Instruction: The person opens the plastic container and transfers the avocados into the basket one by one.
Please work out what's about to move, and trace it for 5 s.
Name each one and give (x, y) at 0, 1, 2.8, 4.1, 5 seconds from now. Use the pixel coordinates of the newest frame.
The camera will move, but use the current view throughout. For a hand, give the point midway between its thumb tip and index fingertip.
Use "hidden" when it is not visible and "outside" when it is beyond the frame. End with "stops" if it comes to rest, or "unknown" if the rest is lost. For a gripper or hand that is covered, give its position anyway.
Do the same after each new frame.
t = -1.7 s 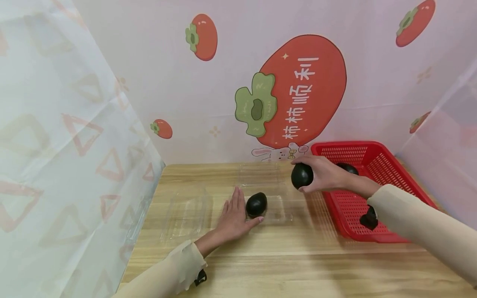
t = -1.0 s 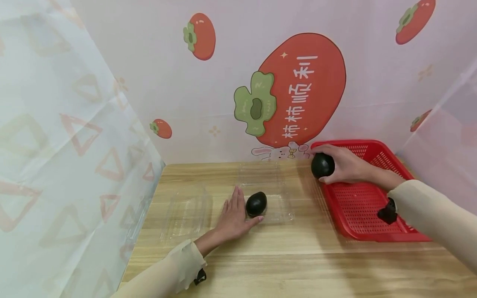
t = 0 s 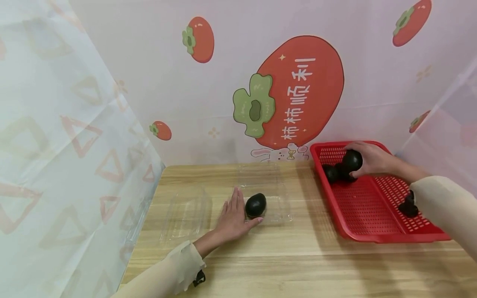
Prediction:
dark avocado: (353, 161) (364, 164) (361, 173) (366, 175) (366, 175)
right hand: (348, 163) (362, 166) (364, 176) (356, 161) (339, 159)

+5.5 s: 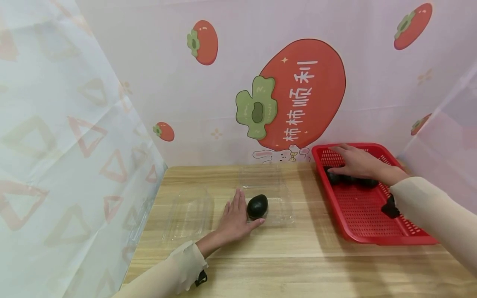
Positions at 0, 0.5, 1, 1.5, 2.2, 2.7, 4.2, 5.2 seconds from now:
right hand: (330, 162) (318, 163) (309, 167) (303, 171) (292, 176) (286, 181) (265, 196) (256, 203)

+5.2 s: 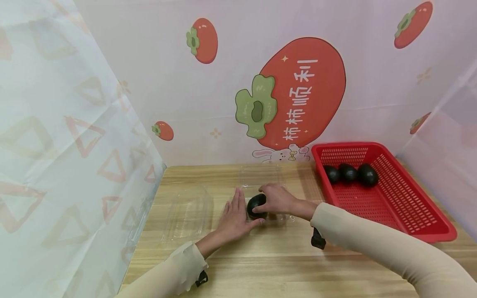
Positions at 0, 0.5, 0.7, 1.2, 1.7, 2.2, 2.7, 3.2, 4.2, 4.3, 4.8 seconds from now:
dark avocado: (257, 206) (257, 206) (259, 206) (267, 205) (268, 206) (267, 207) (267, 206) (268, 206) (275, 194) (278, 192) (292, 186)
right hand: (256, 203) (255, 206) (257, 206) (264, 207) (262, 209) (261, 210) (261, 209) (263, 209) (271, 198) (273, 195) (286, 189)

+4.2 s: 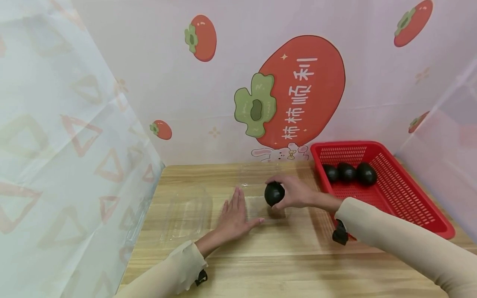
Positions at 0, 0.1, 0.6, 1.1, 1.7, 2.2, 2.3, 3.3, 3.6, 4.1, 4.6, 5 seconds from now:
dark avocado: (274, 194) (277, 191) (291, 185) (300, 185) (312, 182) (320, 181) (322, 180) (338, 178) (341, 180) (345, 182) (346, 187) (347, 192)
right hand: (270, 197) (273, 194) (285, 188) (295, 188) (305, 185) (315, 184) (317, 183) (332, 182) (336, 183) (340, 188) (343, 193) (343, 196)

